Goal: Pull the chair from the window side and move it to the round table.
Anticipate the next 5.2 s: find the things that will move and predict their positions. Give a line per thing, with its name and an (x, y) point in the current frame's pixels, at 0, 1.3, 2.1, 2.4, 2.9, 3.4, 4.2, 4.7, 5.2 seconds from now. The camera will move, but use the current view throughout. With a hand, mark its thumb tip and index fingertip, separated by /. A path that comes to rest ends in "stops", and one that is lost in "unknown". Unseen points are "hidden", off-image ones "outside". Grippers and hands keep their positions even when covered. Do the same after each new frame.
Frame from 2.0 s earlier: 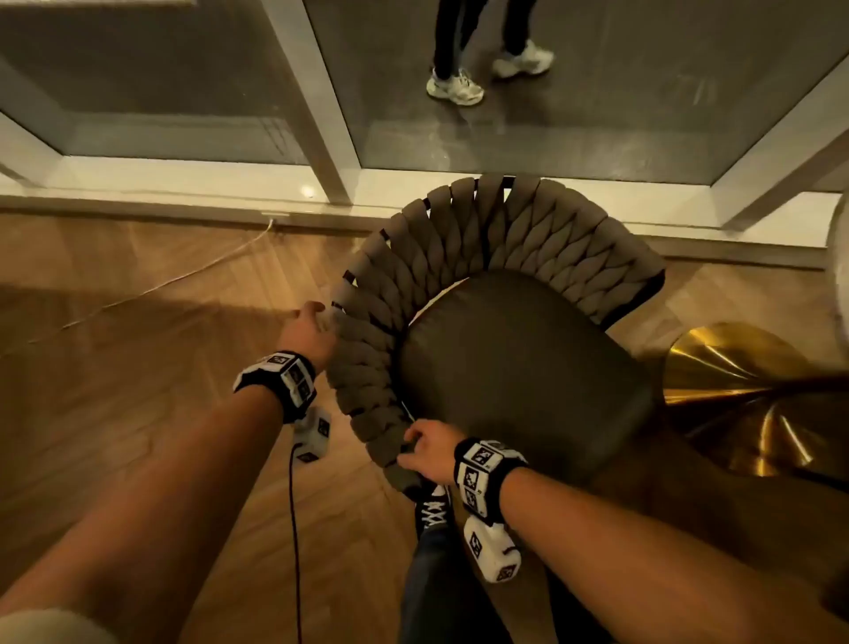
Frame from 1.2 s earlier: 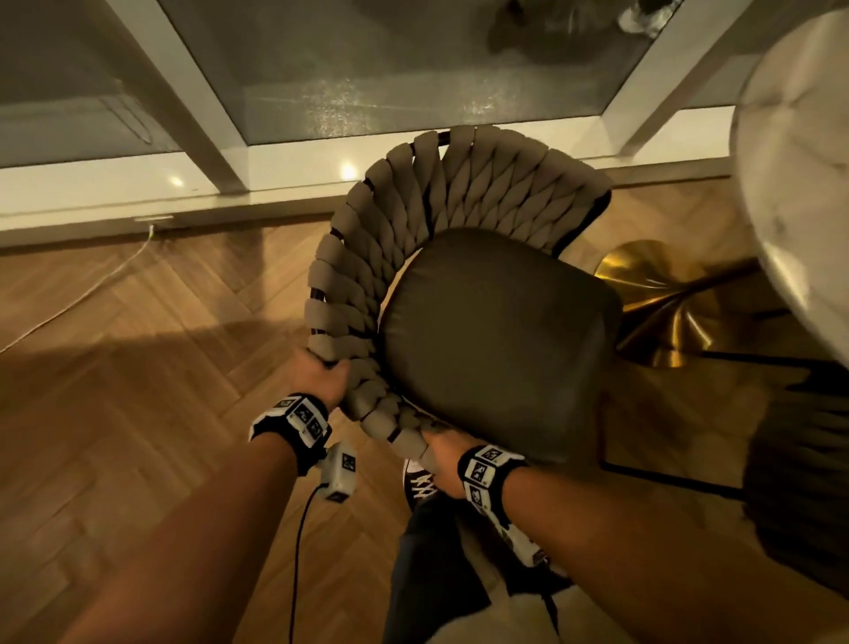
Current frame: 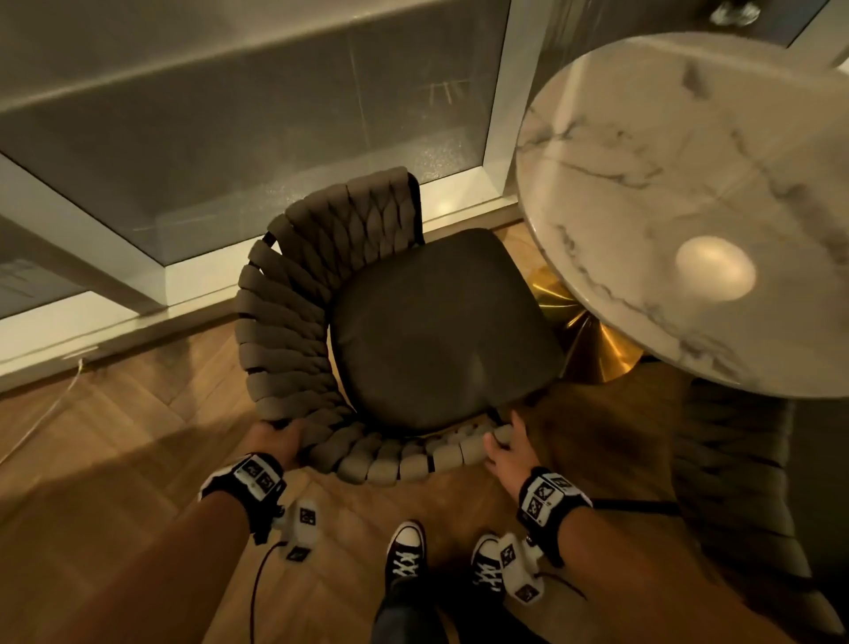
grey woven armchair: (398, 325) (445, 362) stops
grey woven armchair: (776, 491) (776, 491) (776, 491) (776, 491) (776, 491) (776, 491) (834, 530) outside outside
left hand: (302, 416)/(295, 421) (595, 593)/(592, 612) unknown
right hand: (481, 436)/(511, 407) outside unknown

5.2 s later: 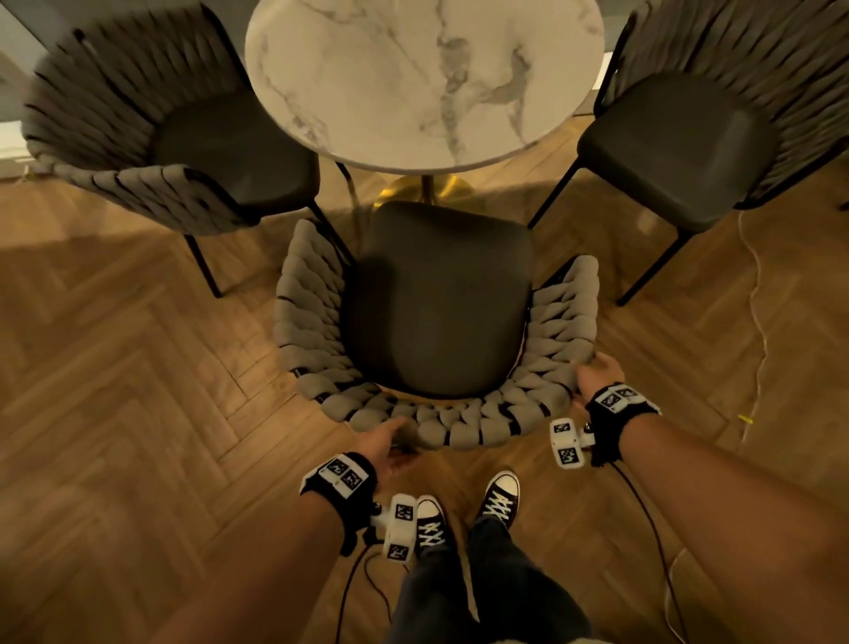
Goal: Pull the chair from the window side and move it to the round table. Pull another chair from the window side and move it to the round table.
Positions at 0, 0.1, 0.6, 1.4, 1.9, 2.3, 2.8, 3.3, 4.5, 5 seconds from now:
grey woven armchair: (435, 325) (435, 324) (434, 320) (440, 289) (437, 296) (532, 217) stops
left hand: (406, 420)/(407, 427) (373, 407)/(373, 416) (332, 378)/(318, 379) (368, 346)/(359, 357) (360, 360)/(342, 365) unknown
right hand: (576, 363)/(587, 354) (570, 368)/(590, 371) (553, 384)/(549, 382) (532, 323)/(563, 325) (532, 343)/(550, 335) unknown

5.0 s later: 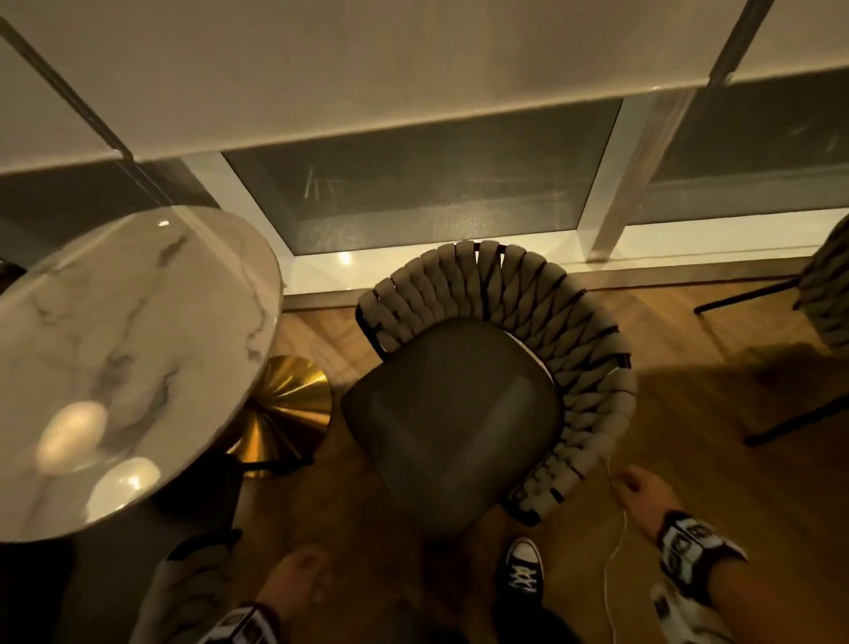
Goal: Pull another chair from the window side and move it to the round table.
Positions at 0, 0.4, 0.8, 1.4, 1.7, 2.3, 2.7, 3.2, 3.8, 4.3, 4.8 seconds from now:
grey woven armchair: (488, 388) (484, 378) (483, 381) (459, 374) (437, 362) (427, 355) (428, 356) (433, 356) (445, 346) (447, 354) (426, 328)

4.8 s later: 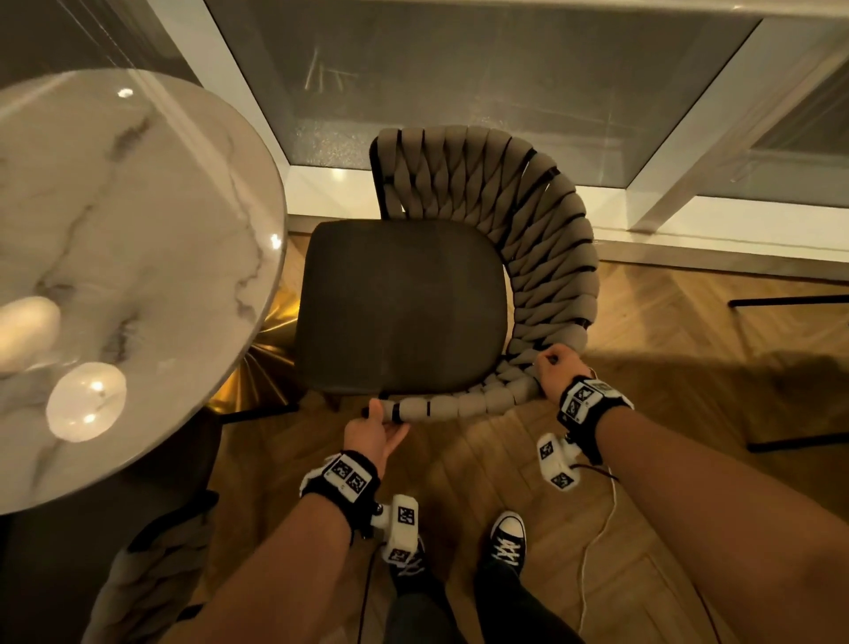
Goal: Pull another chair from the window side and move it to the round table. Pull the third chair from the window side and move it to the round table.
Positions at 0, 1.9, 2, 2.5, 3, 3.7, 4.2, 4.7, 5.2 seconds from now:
grey woven armchair: (444, 281) (322, 150) stops

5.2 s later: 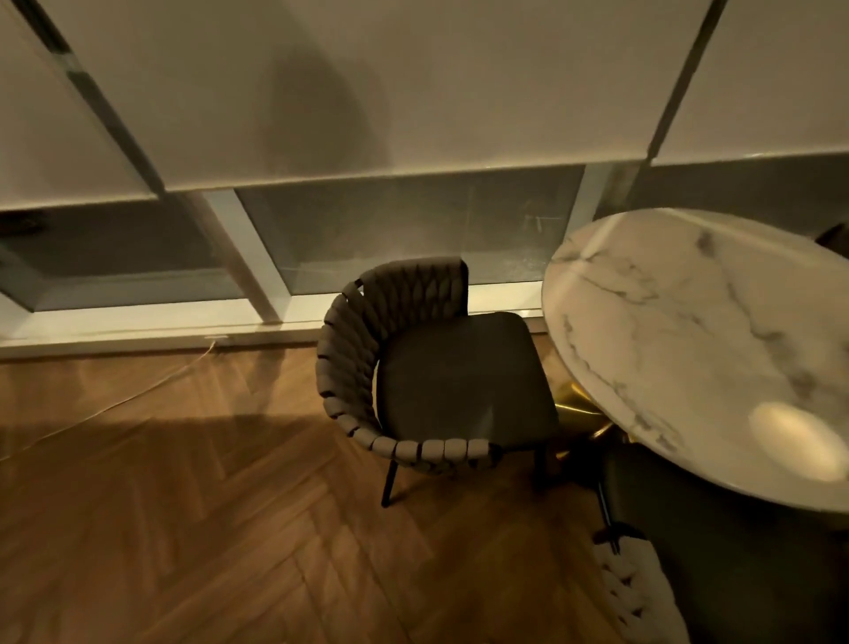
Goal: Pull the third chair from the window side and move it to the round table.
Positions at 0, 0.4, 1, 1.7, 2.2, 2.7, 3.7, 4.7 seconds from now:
grey woven armchair: (431, 369) (431, 369) (424, 362) (424, 339) (422, 338) (421, 333) (422, 343) (423, 348)

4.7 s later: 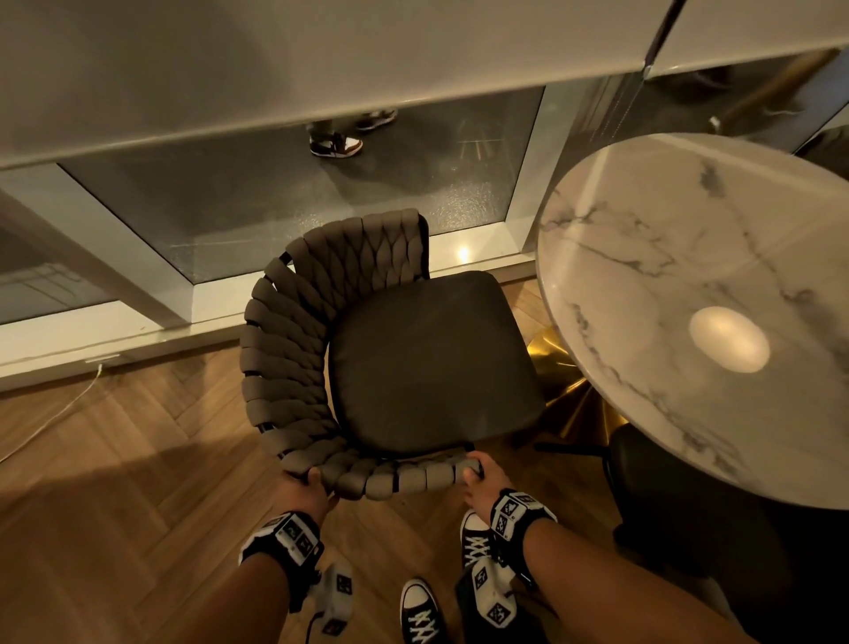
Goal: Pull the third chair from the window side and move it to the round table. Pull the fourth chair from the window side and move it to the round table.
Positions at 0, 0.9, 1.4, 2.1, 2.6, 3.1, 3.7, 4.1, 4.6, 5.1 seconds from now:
grey woven armchair: (743, 558) (743, 558) (743, 558) (743, 558) (815, 607) (827, 620) outside outside outside outside
left hand: (317, 468)/(312, 466) (404, 539)/(411, 547) outside outside outside outside outside outside outside outside
right hand: (464, 472)/(462, 457) (623, 578)/(609, 570) outside outside outside outside outside outside outside outside

